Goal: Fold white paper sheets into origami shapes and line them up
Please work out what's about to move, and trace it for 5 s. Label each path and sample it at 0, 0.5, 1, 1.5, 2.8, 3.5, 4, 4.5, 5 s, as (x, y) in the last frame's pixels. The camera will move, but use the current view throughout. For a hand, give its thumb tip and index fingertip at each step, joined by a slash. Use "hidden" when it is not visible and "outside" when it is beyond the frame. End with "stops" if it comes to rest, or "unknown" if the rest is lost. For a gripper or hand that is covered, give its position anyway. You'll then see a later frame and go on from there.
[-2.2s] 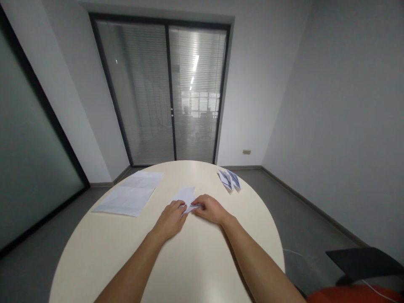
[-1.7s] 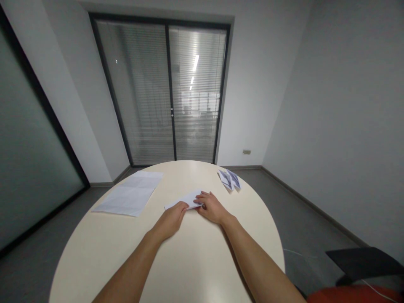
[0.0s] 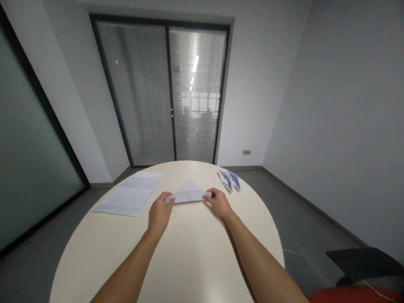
white folded origami paper: (188, 194) (189, 200) stops
left hand: (172, 198)/(171, 196) (173, 198)/(172, 197) (171, 205)/(173, 201) (171, 205)/(173, 202) (183, 211)/(181, 203) stops
right hand: (204, 196)/(206, 195) (207, 192)/(206, 190) (208, 199)/(205, 196) (207, 199)/(204, 198) (192, 207)/(199, 195) (199, 204)/(203, 205) (194, 207)/(199, 201) (196, 210)/(199, 205) (199, 211)/(198, 202)

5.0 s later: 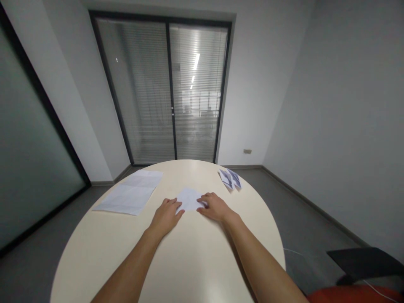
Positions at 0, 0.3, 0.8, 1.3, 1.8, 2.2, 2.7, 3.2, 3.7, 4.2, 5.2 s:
left hand: (182, 210)/(182, 204) (182, 211)/(182, 204) (181, 209)/(180, 206) (176, 204)/(176, 206) (174, 204)/(174, 203) (172, 207)/(175, 199) (175, 208)/(182, 206) (183, 208)/(185, 204) (190, 211)/(188, 203) (188, 210)/(187, 205) (187, 214)/(187, 207)
right hand: (198, 210)/(197, 201) (199, 208)/(198, 202) (200, 204)/(200, 198) (201, 203)/(203, 189) (206, 199)/(205, 189) (206, 200)/(206, 189) (200, 201)/(197, 201) (187, 214)/(187, 200) (198, 206)/(198, 205) (197, 205)/(199, 208) (202, 205)/(197, 200)

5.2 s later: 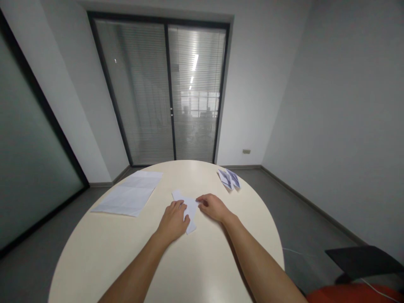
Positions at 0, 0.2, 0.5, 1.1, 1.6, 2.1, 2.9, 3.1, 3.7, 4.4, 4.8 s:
white folded origami paper: (189, 208) (188, 208) (188, 205) (190, 202) (191, 205) (190, 204) (190, 198) stops
left hand: (187, 215)/(187, 208) (193, 217)/(188, 210) (191, 216)/(187, 209) (184, 213)/(188, 210) (181, 213)/(186, 211) (180, 210)/(182, 208) (175, 202)/(177, 201) (174, 202)/(176, 199) (172, 203)/(174, 201) stops
right hand: (201, 206)/(196, 200) (201, 206)/(195, 200) (198, 204)/(194, 201) (194, 210)/(192, 201) (198, 209)/(193, 203) (200, 205)/(197, 202) (204, 199)/(201, 196) (205, 198)/(202, 196) (206, 197)/(205, 197) (209, 199)/(204, 196) (208, 199)/(204, 198)

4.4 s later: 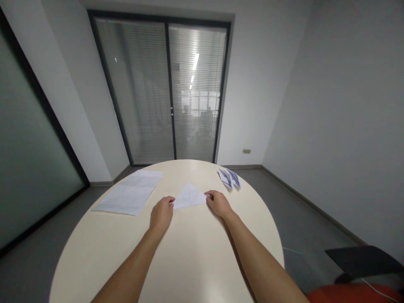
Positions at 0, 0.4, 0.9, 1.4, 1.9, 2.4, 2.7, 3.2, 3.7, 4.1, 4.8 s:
left hand: (171, 204)/(174, 200) (171, 204)/(174, 200) (170, 205)/(175, 202) (173, 205)/(175, 207) (176, 207)/(176, 210) (178, 207)/(176, 209) (179, 208)/(177, 209) (173, 206)/(174, 211) (171, 207)/(174, 211) (171, 207)/(174, 210) (175, 205)/(174, 210)
right hand: (209, 199)/(204, 195) (209, 198)/(204, 197) (209, 199)/(205, 200) (206, 200)/(206, 202) (201, 202)/(204, 202) stops

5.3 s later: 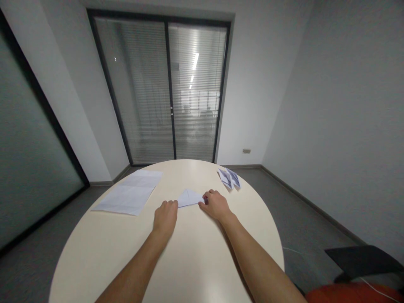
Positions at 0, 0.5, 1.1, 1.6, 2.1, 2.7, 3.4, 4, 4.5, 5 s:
white folded origami paper: (189, 198) (189, 198) (189, 198) (190, 198) (191, 198) (192, 200) (188, 202) (189, 201) (189, 202) (191, 207)
left hand: (175, 206)/(175, 208) (175, 205)/(175, 209) (175, 205)/(175, 207) (176, 204)/(175, 207) (176, 203)/(176, 204) (181, 205)/(183, 194) (183, 207)/(183, 192) (179, 209)/(184, 199) (188, 209)/(188, 205) (188, 213)/(190, 206)
right hand: (201, 203)/(204, 201) (206, 202)/(204, 198) (205, 202)/(203, 198) (207, 198)/(203, 196) (210, 196)/(202, 192) (208, 191)/(198, 185) (196, 201)/(188, 194) (195, 211)/(183, 203) (195, 212)/(186, 203) (193, 221)/(190, 197)

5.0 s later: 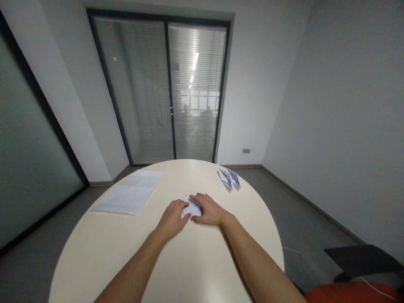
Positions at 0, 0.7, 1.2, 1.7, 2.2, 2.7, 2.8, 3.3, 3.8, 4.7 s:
right hand: (193, 221)/(190, 197) (193, 216)/(191, 198) (193, 210)/(192, 204) (194, 210)/(193, 207) (193, 211)/(191, 195) (194, 210)/(191, 205) (194, 210)/(192, 208) (194, 214)/(194, 209) (196, 212)/(190, 199) (194, 216)/(191, 202)

